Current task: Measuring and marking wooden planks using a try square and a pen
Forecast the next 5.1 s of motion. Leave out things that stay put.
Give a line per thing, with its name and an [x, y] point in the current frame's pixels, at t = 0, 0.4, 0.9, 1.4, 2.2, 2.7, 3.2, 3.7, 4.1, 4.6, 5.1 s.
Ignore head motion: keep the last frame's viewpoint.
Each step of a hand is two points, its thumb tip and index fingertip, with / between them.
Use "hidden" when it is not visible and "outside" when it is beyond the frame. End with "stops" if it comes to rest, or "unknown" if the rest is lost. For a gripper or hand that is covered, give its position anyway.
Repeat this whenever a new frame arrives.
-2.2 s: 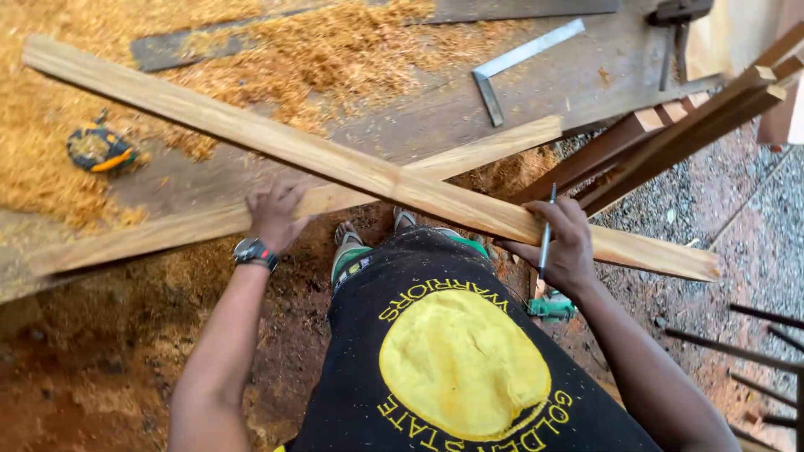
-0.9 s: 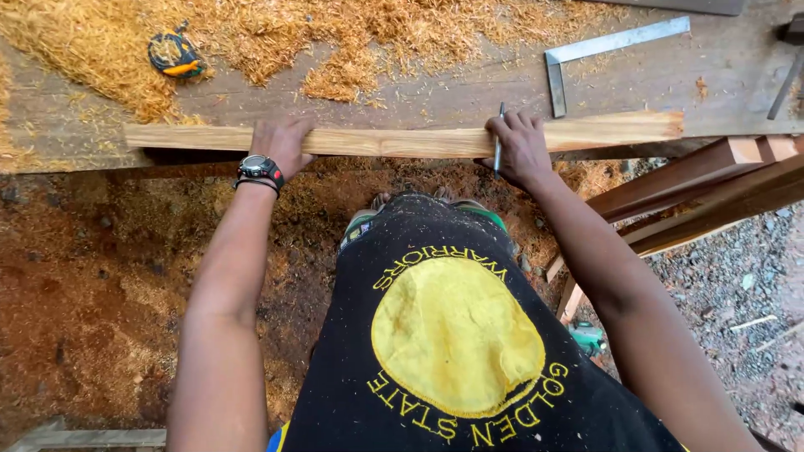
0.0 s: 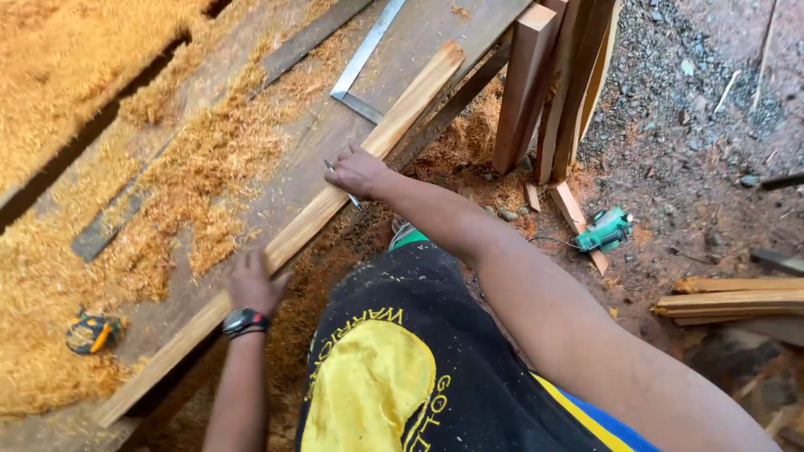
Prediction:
light wooden plank with reddish end: [295, 235] [421, 92] [395, 145] [423, 112] [417, 137] [414, 154] [445, 122] [403, 173] [317, 206] [320, 208] [303, 232]
silver pen with black tip: [343, 185] [336, 181] outside [403, 160] outside [510, 88] [440, 128] [577, 34] [533, 73] [374, 121] [354, 134]
left hand: [290, 270]/[264, 251] [338, 222]/[318, 205] [322, 266]/[304, 233] [352, 179]/[369, 219] [328, 229]/[329, 263] [341, 240]/[338, 240] [344, 233]/[333, 238] [323, 261]/[303, 259] [326, 231]/[294, 217] [324, 234]/[295, 217] [289, 273]/[270, 249]
right hand: [339, 176]/[331, 177] [318, 197]/[329, 171] outside [389, 125]/[371, 116] outside [473, 118]/[477, 47] [419, 109]/[425, 118] [565, 17]/[558, 19] [506, 58]/[520, 79] [386, 140]/[365, 122] [364, 148]/[360, 150]

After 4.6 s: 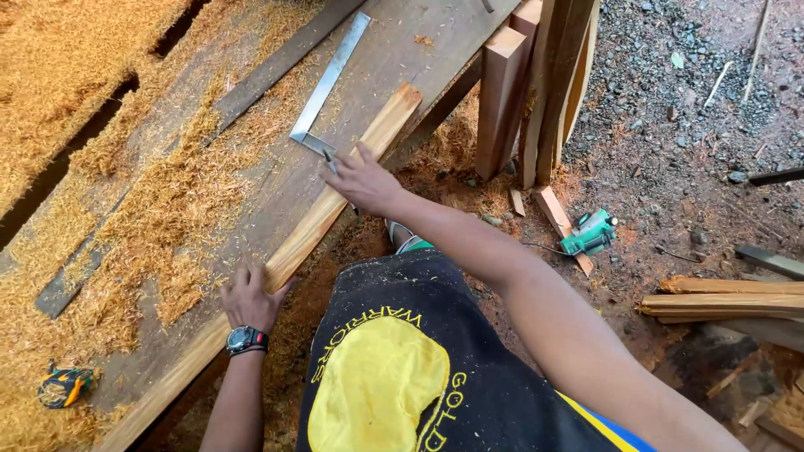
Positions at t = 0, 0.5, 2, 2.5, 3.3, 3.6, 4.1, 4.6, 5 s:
light wooden plank with reddish end: [286, 260] [273, 279] [276, 267] [274, 264] [262, 281] [255, 284] [258, 280] stops
silver pen with black tip: [335, 171] [320, 177] [333, 181] [342, 174] stops
left hand: [294, 281]/[263, 266] [262, 317]/[243, 295] [229, 339]/[204, 312] [238, 332]/[221, 327] [235, 335]/[215, 332] [233, 332]/[211, 331] [235, 328]/[212, 329] [234, 329]/[210, 328] [235, 330]/[207, 323]
right hand: [350, 189]/[326, 173] [331, 191]/[327, 192] [345, 189]/[330, 186] [359, 190]/[336, 180] [354, 182]/[336, 182] [351, 182]/[335, 181] stops

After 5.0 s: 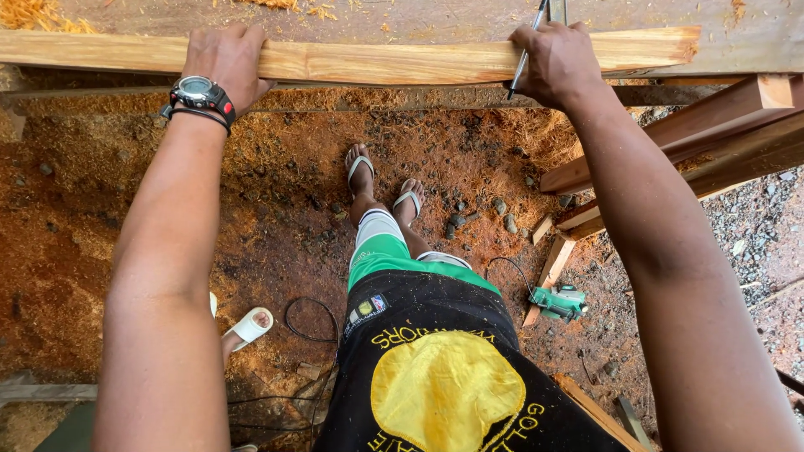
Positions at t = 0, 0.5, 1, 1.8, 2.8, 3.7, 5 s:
light wooden plank with reddish end: [352, 64] [344, 62] [336, 64] [348, 72] [350, 76] [346, 75] [367, 84]
metal try square: [557, 10] [557, 10] [557, 10] [557, 10] [557, 10] outside [629, 122]
silver pen with black tip: [525, 53] [527, 46] [525, 49] [539, 66] [561, 41] outside [610, 193]
left hand: [274, 87]/[256, 50] [276, 82]/[253, 51] [271, 85]/[254, 54] [259, 89]/[260, 55] [283, 105]/[274, 72] [296, 103]/[288, 69] [165, 115]/[153, 78]
right hand: [523, 68]/[513, 46] [520, 73]/[517, 47] [509, 81]/[515, 50] [548, 69]/[531, 47] [563, 63]/[546, 41] [528, 4]/outside [563, 168]/[590, 158]

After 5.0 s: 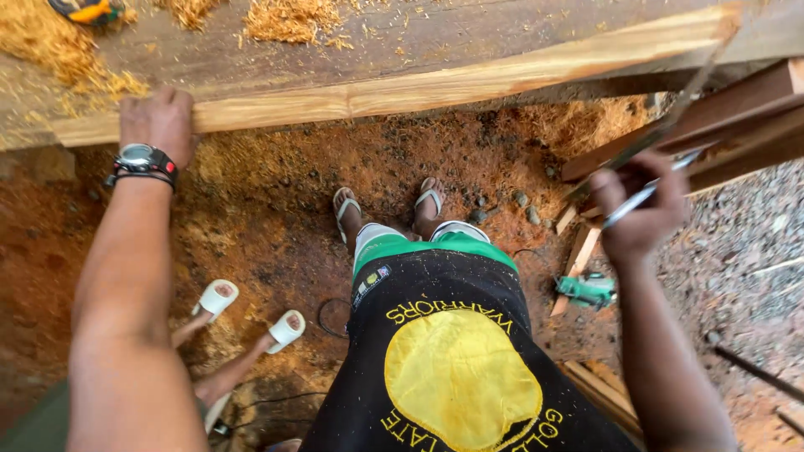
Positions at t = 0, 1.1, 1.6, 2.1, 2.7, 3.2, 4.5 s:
light wooden plank with reddish end: [389, 93] [350, 78] stops
metal try square: [666, 123] [281, 154] stops
silver pen with black tip: [647, 191] [376, 186] [362, 171] [360, 166] stops
left hand: [205, 142]/[191, 108] [308, 127]/[301, 120] stops
right hand: [597, 169]/[625, 156] [366, 165]/[364, 162] [351, 151]/[355, 152] [347, 142]/[349, 143] [345, 138]/[349, 143] stops

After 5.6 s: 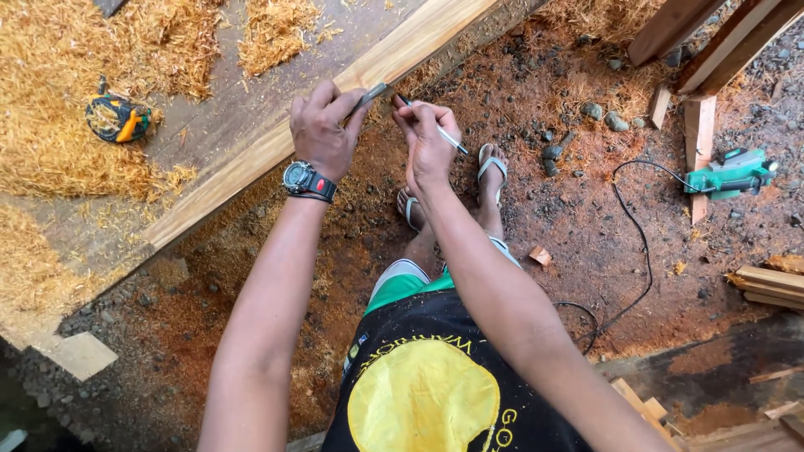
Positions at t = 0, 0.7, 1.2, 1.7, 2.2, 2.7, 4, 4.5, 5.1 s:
metal try square: [372, 95] [375, 91] [375, 91] [375, 91] [375, 91] [377, 92] [376, 92] [361, 146] [315, 191]
silver pen with black tip: [437, 128] [438, 120] [437, 119] [437, 120] [437, 119] [437, 121] [434, 121] [473, 167] [341, 173]
left hand: [371, 103]/[363, 96] [371, 94]/[365, 95] [374, 98]/[364, 94] [374, 99]/[364, 95] [373, 100]/[365, 95] [373, 99]/[366, 96] [369, 98]/[365, 99] [359, 150]/[355, 154] [316, 182]/[322, 191]
right hand: [417, 104]/[422, 110] [412, 91]/[420, 96] [416, 92]/[423, 100] [416, 93]/[423, 100] [415, 93]/[420, 99] [414, 94]/[419, 98] [410, 93]/[416, 93] [454, 142]/[449, 135] [336, 212]/[328, 187]

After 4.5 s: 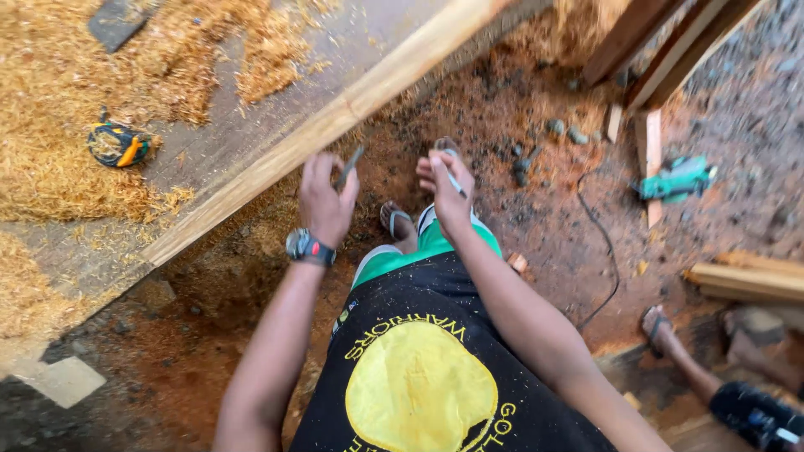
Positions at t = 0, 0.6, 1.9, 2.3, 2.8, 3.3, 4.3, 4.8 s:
metal try square: [350, 163] [309, 206] [219, 214] [211, 235] [212, 216] [212, 217] [210, 225] [209, 226]
silver pen with black tip: [451, 180] [334, 188] [237, 171] [235, 172] [230, 176] [212, 202] [211, 242] [186, 262]
left hand: [349, 167]/[345, 171] [309, 197]/[314, 206] [217, 215]/[238, 203] [200, 241]/[228, 220] [214, 220]/[241, 202] [213, 215]/[230, 204] [216, 222]/[213, 222] [216, 223]/[215, 223]
right hand: [433, 158]/[428, 152] [330, 223]/[322, 201] [248, 188]/[245, 180] [249, 188]/[245, 179] [246, 187]/[243, 185] [237, 208]/[211, 220] [224, 243]/[208, 228] [203, 266]/[198, 254]

